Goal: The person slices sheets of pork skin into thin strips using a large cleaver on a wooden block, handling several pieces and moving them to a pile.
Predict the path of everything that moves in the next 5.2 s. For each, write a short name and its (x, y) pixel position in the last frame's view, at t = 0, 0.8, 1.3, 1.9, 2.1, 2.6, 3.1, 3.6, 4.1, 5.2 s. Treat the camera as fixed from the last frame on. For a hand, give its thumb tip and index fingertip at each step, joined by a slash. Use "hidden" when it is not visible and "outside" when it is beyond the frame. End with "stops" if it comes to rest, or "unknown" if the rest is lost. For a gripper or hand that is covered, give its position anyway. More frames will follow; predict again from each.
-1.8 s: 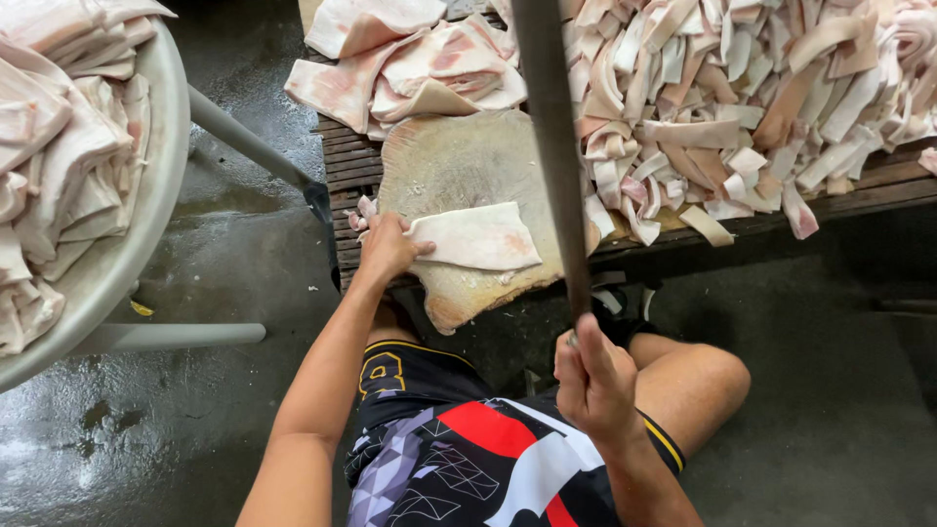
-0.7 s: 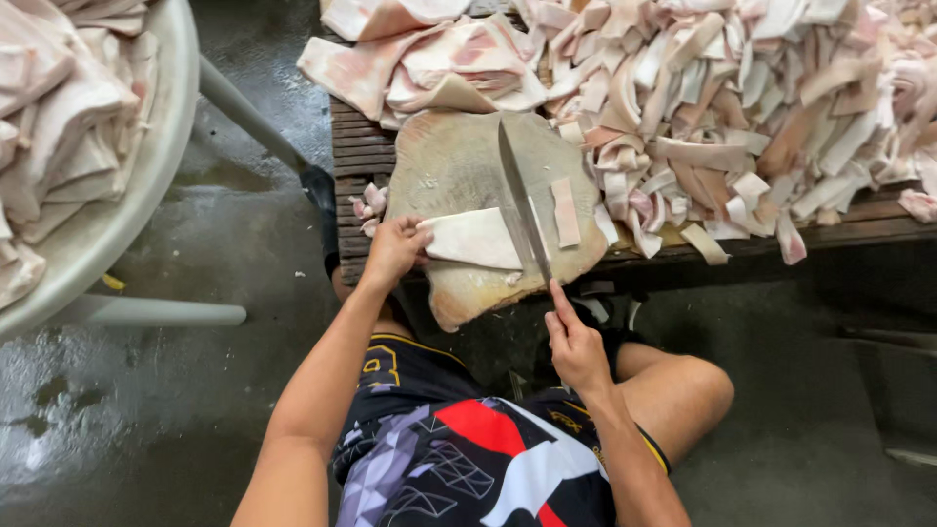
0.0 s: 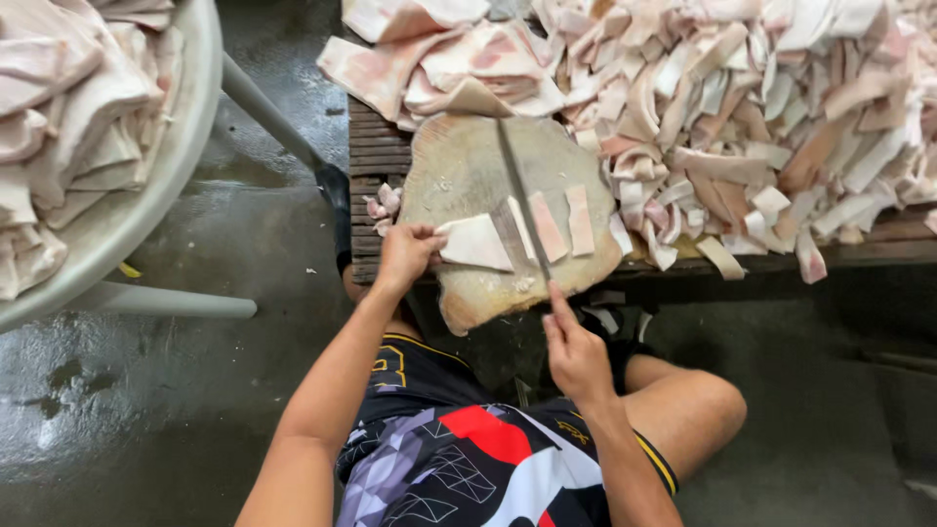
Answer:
long steel cleaver: (524, 209) (522, 178) (488, 225) (681, 212) (661, 203) (704, 177) (626, 189) (614, 222) (567, 209) (590, 161)
white tapered pork skin piece: (474, 243) (481, 247) (466, 240) (550, 201) (547, 197) hidden hidden hidden hidden hidden
red-streaked pork skin piece: (486, 59) (486, 59) (486, 59) (486, 59) (486, 59) (486, 59) (552, 101) (536, 235) (535, 218) (498, 218)
left hand: (444, 239)/(444, 236) (456, 240)/(452, 243) (462, 237)/(453, 232) (568, 224)/(543, 187) (543, 215)/(538, 189) (576, 63)/(547, 54) (555, 99)/(551, 108) (492, 224)/(473, 228) (519, 219)/(504, 200) (459, 239)/(448, 193)
right hand: (550, 315)/(557, 276) (546, 334)/(559, 293) (524, 334)/(530, 297) (632, 327)/(662, 300) (628, 322)/(653, 293) (646, 288)/(680, 265) (613, 294)/(634, 264) (604, 319)/(623, 287) (569, 322)/(585, 287) (594, 322)/(610, 278)

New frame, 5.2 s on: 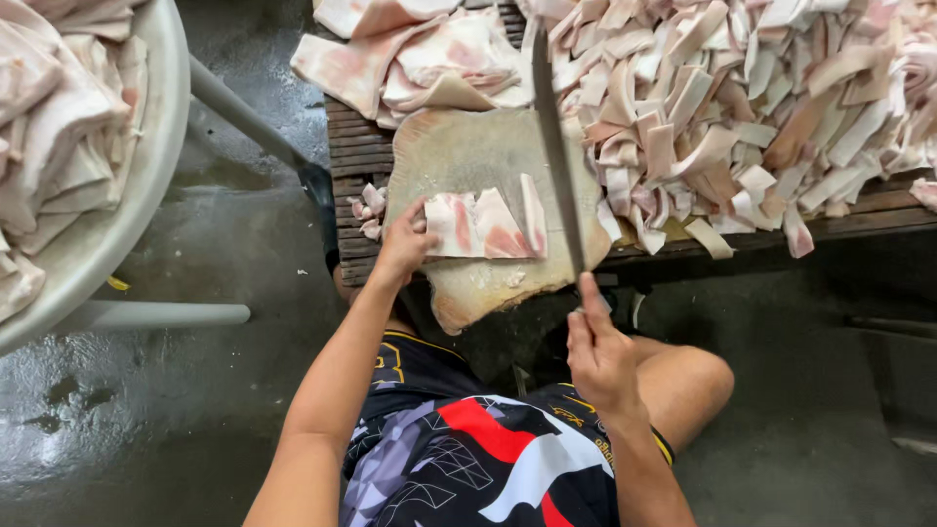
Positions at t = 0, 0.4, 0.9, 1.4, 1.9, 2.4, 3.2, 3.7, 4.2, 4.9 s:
long steel cleaver: (558, 168) (503, 250) (533, 176) (570, 173) (488, 209) (464, 249) (632, 203) (692, 181) (612, 200) (605, 196)
red-streaked pork skin piece: (476, 225) (470, 252) (468, 244) (464, 253) (458, 257) (461, 263) (533, 232) hidden hidden hidden
left hand: (438, 248)/(425, 202) (431, 242)/(427, 231) (440, 252)/(437, 240) (442, 258)/(437, 250) (444, 263)/(436, 259) (419, 277)/(421, 272) (533, 242)/(524, 231) (542, 33)/(532, 22) (421, 89)/(396, 68) (423, 56)/(399, 36)
right hand: (570, 328)/(584, 284) (528, 347)/(532, 311) (536, 348)/(555, 320) (561, 350)/(584, 310) (526, 328)/(531, 287) (504, 344)/(504, 310) (610, 315)/(632, 286) (633, 292)/(669, 266) (595, 306)/(617, 276) (595, 305)/(614, 273)

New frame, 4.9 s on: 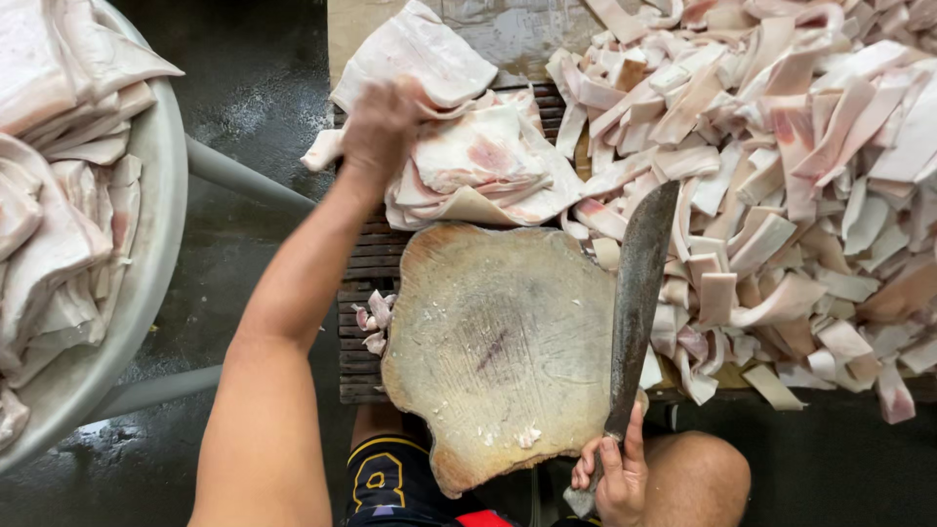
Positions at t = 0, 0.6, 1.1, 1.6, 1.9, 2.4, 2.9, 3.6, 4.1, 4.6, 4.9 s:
long steel cleaver: (635, 307) (600, 307) (613, 336) (594, 356) (532, 363) (821, 517) (557, 342) (557, 353) (551, 353) (521, 356) (651, 398)
rectangular pork skin piece with pink blotch: (476, 152) (499, 142) (507, 285) (494, 353) (493, 339) (485, 337) (486, 334) (450, 326) (492, 334) (499, 347) (495, 348)
left hand: (431, 125)/(404, 100) (478, 131)/(479, 130) (481, 263)/(495, 251) (454, 359)/(411, 326) (458, 335)/(433, 317) (437, 330)/(429, 314) (441, 330)/(443, 317) (422, 339)/(415, 331) (455, 339)/(457, 337) (460, 352)/(461, 350) (461, 355)/(461, 352)
right hand: (607, 446)/(635, 407) (588, 434)/(610, 394) (616, 445)/(629, 400) (586, 477)/(607, 436) (536, 480)/(546, 448) outside (558, 523)/(575, 489) (557, 464)/(574, 428) outside/(589, 504) (544, 485)/(553, 449) outside

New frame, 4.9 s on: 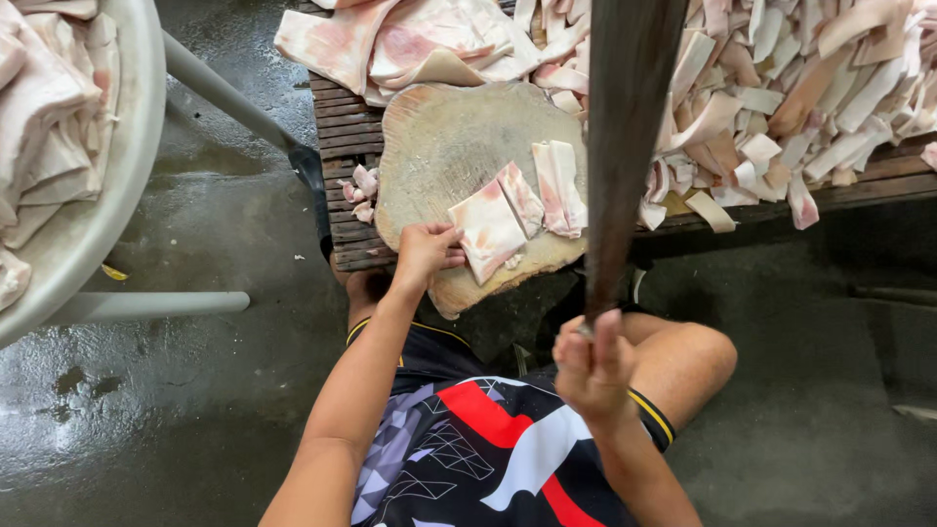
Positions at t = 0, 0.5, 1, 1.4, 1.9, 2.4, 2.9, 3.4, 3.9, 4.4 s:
long steel cleaver: (621, 154) (543, 139) (493, 203) (686, 176) (663, 167) (688, 150) (586, 185) (587, 185) (596, 187) (551, 185)
rectangular pork skin piece with pink blotch: (488, 230) (480, 232) (474, 227) (549, 206) (541, 186) outside hidden hidden hidden hidden
pink and white pork skin piece: (435, 32) (435, 32) (435, 32) (435, 32) (435, 32) (435, 32) (460, 66) (425, 36) (491, 204) (485, 227)
left hand: (459, 229)/(458, 231) (458, 228)/(458, 234) (457, 245)/(464, 212) (531, 244)/(607, 222) (550, 184)/(558, 164) (576, 38)/(560, 9) (492, 67)/(491, 59) (425, 6)/outside (431, 199)/(446, 201) (448, 231)/(451, 216)
right hand: (570, 329)/(600, 299) (561, 313)/(577, 270) (533, 306)/(539, 269) (636, 305)/(667, 274) (634, 289)/(656, 259) (644, 268)/(670, 239) (598, 270)/(603, 241) (600, 265)/(603, 239) (613, 275)/(615, 247) (569, 302)/(583, 264)

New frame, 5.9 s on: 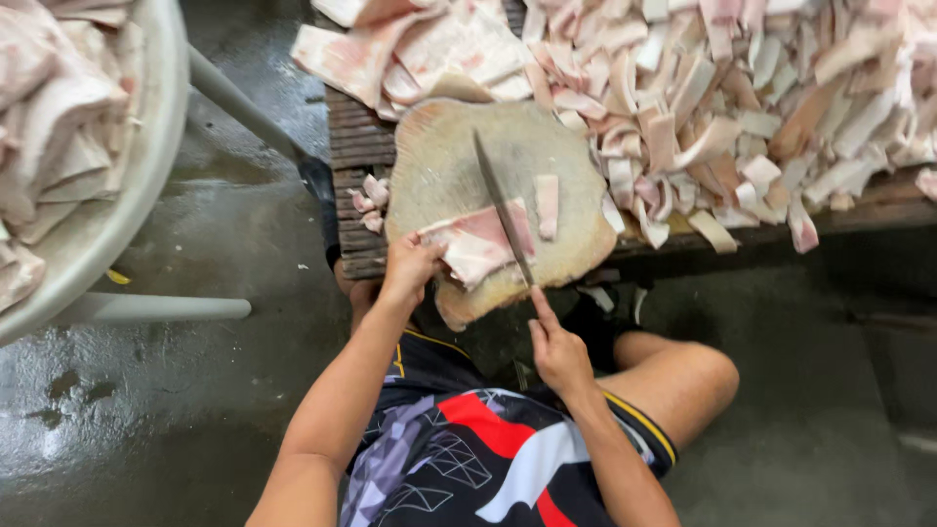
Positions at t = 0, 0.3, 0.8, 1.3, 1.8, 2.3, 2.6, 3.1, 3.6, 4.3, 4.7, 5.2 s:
long steel cleaver: (505, 220) (575, 137) (488, 218) (512, 213) (518, 207) (513, 202) (520, 184) (475, 212) (491, 201) (471, 212) (505, 190) (644, 160)
pink and white pork skin piece: (476, 242) (466, 238) (466, 237) (446, 187) (484, 221) (479, 223) (480, 232) (473, 250) (471, 247) (480, 220) (480, 220) (589, 179)
left hand: (442, 234)/(440, 225) (443, 231)/(443, 223) (441, 228)/(441, 224) (428, 196)/(430, 184) (460, 217)/(444, 190) (444, 211)/(440, 196) (472, 210)/(455, 203) (452, 238)/(451, 237) (448, 250)/(443, 240) (424, 252)/(422, 246) (471, 223)/(451, 205) (551, 199)/(538, 179)
right hand: (534, 316)/(539, 278) (581, 314)/(599, 270) (526, 320)/(531, 283) (536, 312)/(548, 274) (539, 313)/(552, 274) (536, 309)/(546, 271) (536, 307)/(553, 266) (502, 317)/(504, 276) (516, 330)/(523, 299) (524, 315)/(519, 281) (541, 310)/(550, 273) (613, 288)/(640, 254)

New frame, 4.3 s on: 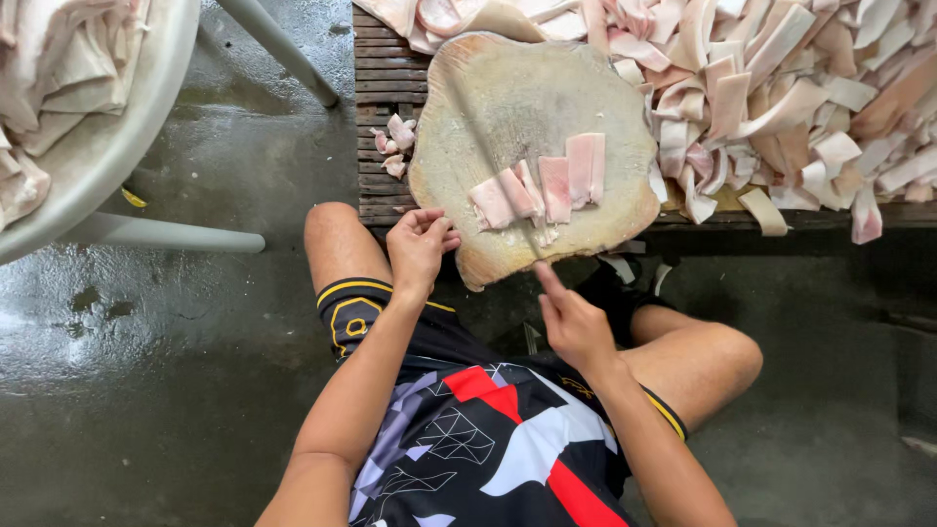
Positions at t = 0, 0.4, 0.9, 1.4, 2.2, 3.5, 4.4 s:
long steel cleaver: (501, 183) (539, 163) (693, 147) (771, 129) (684, 107) (876, 96) (563, 174)
pink and white pork skin piece: (499, 201) (499, 201) (639, 160) outside hidden hidden hidden
large square pork skin sheet: outside outside outside outside (539, 24) (518, 198) (502, 188)
left hand: (445, 220)/(443, 214) (497, 195)/(478, 173) (584, 179)/(573, 156) outside outside (473, 177)/(476, 158) (468, 170)/(467, 152)
right hand: (543, 298)/(543, 261) (560, 294)/(575, 257) (639, 280)/(672, 248) (672, 258)/(721, 234) (664, 229)/(684, 195) (628, 321)/(655, 289) (567, 291)/(578, 254)

